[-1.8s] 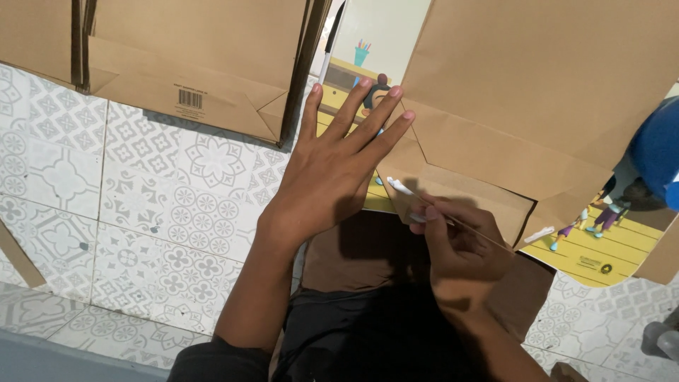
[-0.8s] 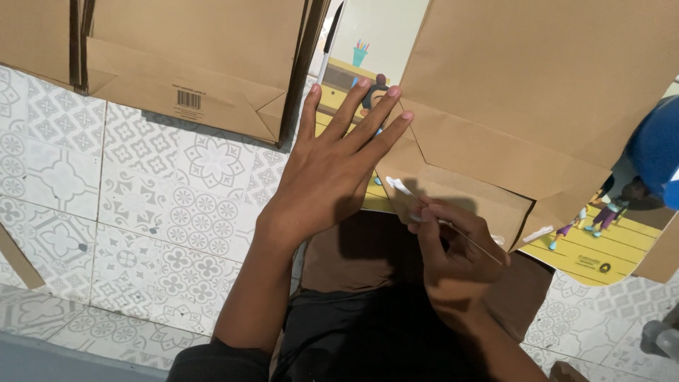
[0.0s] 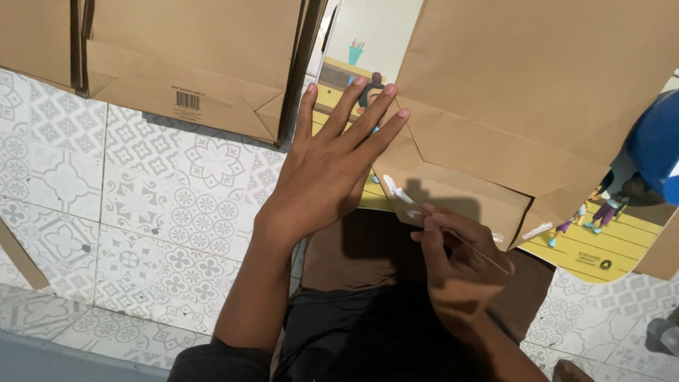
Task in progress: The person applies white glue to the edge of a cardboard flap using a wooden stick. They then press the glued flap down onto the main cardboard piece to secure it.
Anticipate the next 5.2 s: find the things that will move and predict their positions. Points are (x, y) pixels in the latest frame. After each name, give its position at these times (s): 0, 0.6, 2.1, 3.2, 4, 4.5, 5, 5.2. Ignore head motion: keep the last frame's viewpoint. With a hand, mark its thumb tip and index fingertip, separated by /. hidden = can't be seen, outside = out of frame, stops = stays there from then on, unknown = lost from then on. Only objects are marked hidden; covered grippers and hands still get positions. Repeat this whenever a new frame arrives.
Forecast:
wooden glue stick: (456, 233) (459, 236) (460, 234) (464, 251) (628, 241) outside outside outside
left hand: (349, 154)/(403, 112) (360, 150)/(405, 112) stops
right hand: (432, 220)/(433, 218) (437, 221)/(436, 219) (435, 220)/(442, 217) (434, 232)/(435, 226) outside outside outside outside

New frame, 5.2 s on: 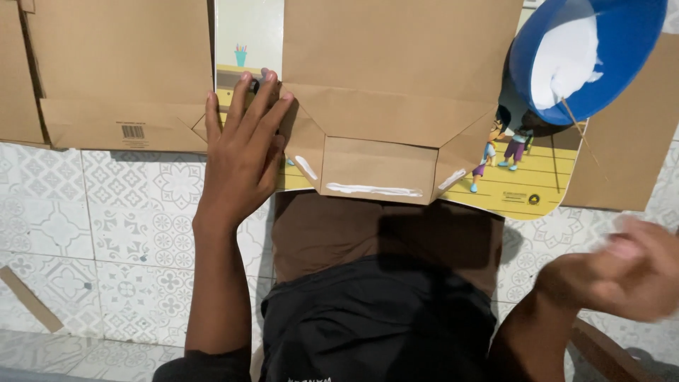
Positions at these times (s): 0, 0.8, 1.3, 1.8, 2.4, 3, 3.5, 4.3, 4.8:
brown paper bag: (395, 86) (400, 87) (401, 69) (401, 64) (402, 64) (399, 58) stops
left hand: (271, 138)/(291, 98) (314, 189)/(289, 101) (302, 147)/(285, 93) (299, 135)/(302, 103) (348, 161)/(338, 110) (372, 153)/(365, 102) (394, 152)/(407, 108) (417, 152)/(439, 112) (411, 158)/(455, 116)
right hand: (625, 244)/(610, 226) (444, 216)/(448, 203) (444, 186)/(440, 172) (337, 188)/(339, 138) (348, 177)/(360, 126) (369, 169)/(391, 120) (375, 179)/(421, 119) (400, 198)/(443, 138) (408, 210)/(451, 153)

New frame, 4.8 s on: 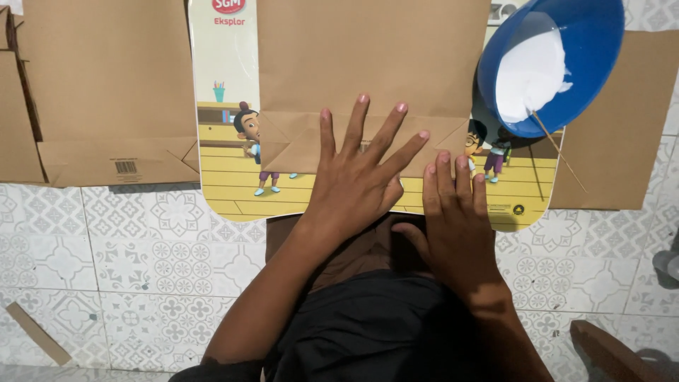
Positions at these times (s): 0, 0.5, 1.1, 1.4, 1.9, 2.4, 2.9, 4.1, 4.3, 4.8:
left hand: (390, 175)/(427, 133) (393, 173)/(423, 130) (389, 173)/(421, 132) (404, 177)/(421, 133) (392, 173)/(421, 127) (417, 182)/(413, 126) (381, 185)/(376, 131) (332, 204)/(303, 137) (317, 212)/(293, 155) (299, 215)/(277, 171)
right hand: (392, 225)/(428, 168) (397, 232)/(435, 177) (375, 223)/(426, 139) (382, 194)/(449, 120) (379, 240)/(424, 163) (394, 233)/(437, 177) (347, 236)/(385, 152) (293, 230)/(310, 138) stops

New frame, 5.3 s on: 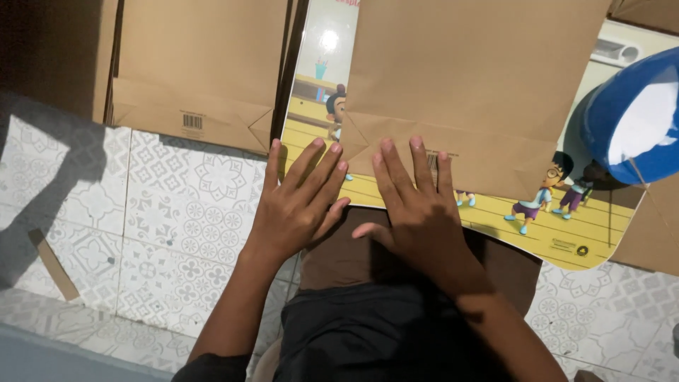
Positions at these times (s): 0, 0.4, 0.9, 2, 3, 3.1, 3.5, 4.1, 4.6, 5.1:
left hand: (350, 193)/(346, 165) (391, 160)/(398, 143) (420, 177)/(431, 124) (477, 185)/(508, 147) (477, 187)/(511, 151) (476, 186)/(509, 149) (475, 187)/(509, 150) (463, 184)/(487, 140) (414, 189)/(409, 127) (400, 193)/(389, 127)
right hand: (349, 232)/(377, 156) (379, 221)/(425, 144) (422, 217)/(486, 156) (459, 246)/(514, 192) (458, 184)/(543, 141) (450, 194)/(534, 146) (445, 241)/(507, 187) (424, 235)/(486, 179) (403, 227)/(460, 157) (369, 229)/(408, 149)

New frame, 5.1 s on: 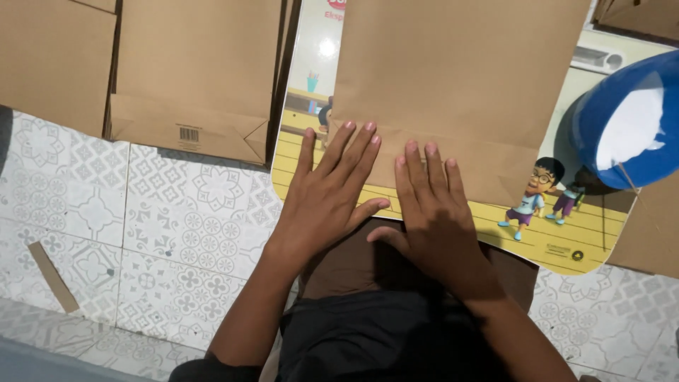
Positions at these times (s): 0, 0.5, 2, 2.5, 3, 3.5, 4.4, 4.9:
brown paper bag: (449, 98) (449, 98) (449, 98) (449, 98) (449, 98) (449, 98) (440, 96) (248, 76)
left hand: (393, 201)/(380, 136) (371, 209)/(361, 151) (445, 184)/(464, 144) (452, 196)/(492, 162) (449, 201)/(494, 155) (444, 194)/(465, 134) (335, 130)/(312, 107) (117, 122)/(72, 97)
right hand: (363, 237)/(399, 158) (361, 231)/(400, 157) (420, 229)/(471, 169) (436, 239)/(486, 185) (446, 252)/(493, 200) (477, 240)/(520, 205) (500, 200)/(516, 173) (339, 178)/(371, 137)

